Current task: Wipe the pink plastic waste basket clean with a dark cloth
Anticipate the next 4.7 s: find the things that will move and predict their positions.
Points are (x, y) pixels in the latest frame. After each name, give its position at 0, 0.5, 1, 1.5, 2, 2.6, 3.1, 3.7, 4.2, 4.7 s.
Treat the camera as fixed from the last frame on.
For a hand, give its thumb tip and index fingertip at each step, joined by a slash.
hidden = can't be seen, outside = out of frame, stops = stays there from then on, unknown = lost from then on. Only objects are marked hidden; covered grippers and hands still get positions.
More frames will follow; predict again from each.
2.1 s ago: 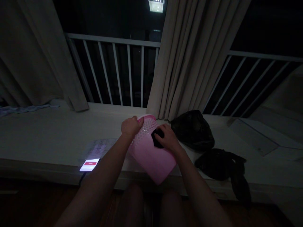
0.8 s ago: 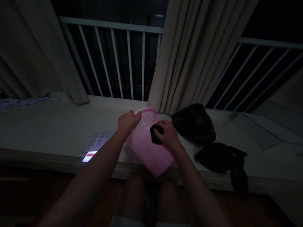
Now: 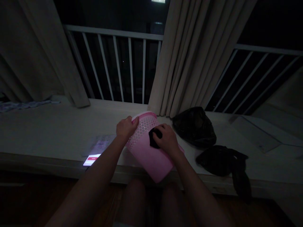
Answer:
pink plastic waste basket: (149, 147) (148, 147) (153, 148) (154, 147) (155, 145) (154, 145) (154, 145) (153, 145) (154, 147) (156, 145)
dark cloth: (155, 137) (155, 137) (158, 136) (162, 131) (162, 132) (159, 134) (158, 134) (155, 137) (156, 138) (160, 135)
left hand: (138, 118)/(131, 123) (139, 117)/(133, 124) (151, 113)/(142, 117) (155, 112)/(145, 115) (155, 111)/(146, 114) (154, 111)/(144, 115) (154, 112)/(144, 115) (151, 112)/(141, 116) (150, 113)/(140, 118) (154, 112)/(144, 115)
right hand: (155, 133)/(154, 130) (154, 133)/(153, 129) (157, 131)/(157, 128) (161, 125)/(162, 126) (161, 128)/(161, 126) (160, 129)/(159, 127) (161, 129)/(157, 127) (158, 130)/(155, 128) (159, 132)/(156, 131) (162, 128)/(160, 129)

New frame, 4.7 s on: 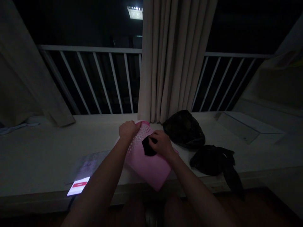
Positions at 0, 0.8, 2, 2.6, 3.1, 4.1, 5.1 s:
left hand: (141, 122)/(132, 126) (138, 123)/(130, 127) (137, 123)/(129, 127) (136, 123)/(129, 128) (136, 123)/(129, 128) (135, 124)/(127, 129) (134, 124)/(127, 129)
right hand: (150, 138)/(149, 139) (149, 138)/(148, 139) (149, 137)/(149, 138) (148, 139)/(146, 138) (147, 139)/(146, 139) (147, 139)/(143, 136) (150, 137)/(146, 136)

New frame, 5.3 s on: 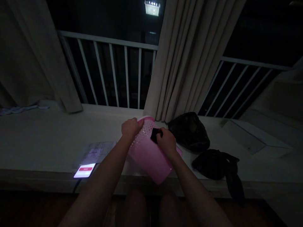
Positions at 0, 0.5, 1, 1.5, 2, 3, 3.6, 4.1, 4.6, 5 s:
pink plastic waste basket: (150, 150) (150, 150) (150, 150) (147, 151) (148, 152) (150, 155) (153, 162) stops
dark cloth: (156, 135) (157, 135) (156, 135) (153, 146) (148, 147) (153, 144) (156, 147) (159, 156) (164, 153) (163, 151)
left hand: (144, 120)/(135, 123) (144, 120)/(135, 124) (143, 120)/(135, 124) (140, 122)/(133, 124) (147, 119)/(139, 119) (149, 119)/(142, 120) (155, 124)/(148, 123) (156, 123)/(151, 123) stops
right hand: (160, 134)/(157, 133) (157, 133)/(155, 133) (157, 135)/(153, 133) (153, 139)/(151, 141) (147, 144)/(146, 144) (151, 136)/(152, 138) (153, 134)/(155, 138) (154, 143)/(156, 146) (161, 141)/(161, 146) (159, 139)/(161, 145)

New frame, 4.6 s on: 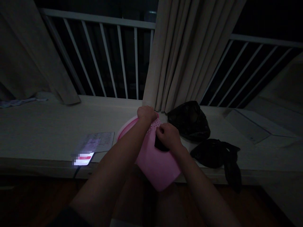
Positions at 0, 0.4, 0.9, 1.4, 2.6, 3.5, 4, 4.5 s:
dark cloth: (160, 141) (159, 140) (156, 144) (160, 140) (155, 142) (152, 140) (154, 141) (157, 141)
right hand: (157, 129)/(158, 135) (155, 128)/(157, 134) (154, 133)/(154, 137) (162, 120)/(164, 128) (149, 131)/(156, 137) (149, 128)/(156, 134) (151, 130)/(158, 136) (156, 129)/(162, 137)

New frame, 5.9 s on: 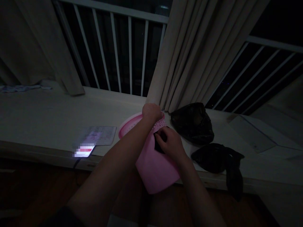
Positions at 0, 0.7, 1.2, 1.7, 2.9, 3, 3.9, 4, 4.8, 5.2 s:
right hand: (157, 134)/(159, 135) (157, 135)/(157, 134) (158, 134)/(156, 135) (158, 134)/(156, 135) (157, 135)/(155, 135) (156, 136)/(154, 135) (155, 138)/(153, 136) (156, 138)/(154, 136) (149, 153)/(148, 136) (147, 158)/(150, 138)

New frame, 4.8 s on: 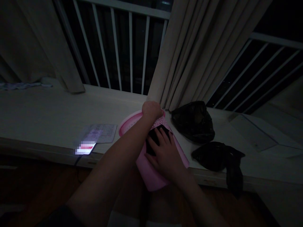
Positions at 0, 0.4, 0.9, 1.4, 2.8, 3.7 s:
dark cloth: (157, 139) (159, 139) (156, 143) (160, 139) (159, 140) (153, 146)
left hand: (163, 110)/(156, 108) (163, 110)/(156, 108) (163, 110)/(157, 108) (164, 110)/(156, 108) (162, 110)/(153, 109) (159, 110)/(150, 110)
right hand: (150, 150)/(149, 134) (147, 155)/(150, 135) (144, 159)/(148, 137) (146, 158)/(152, 135) (147, 154)/(152, 134) (139, 161)/(143, 141)

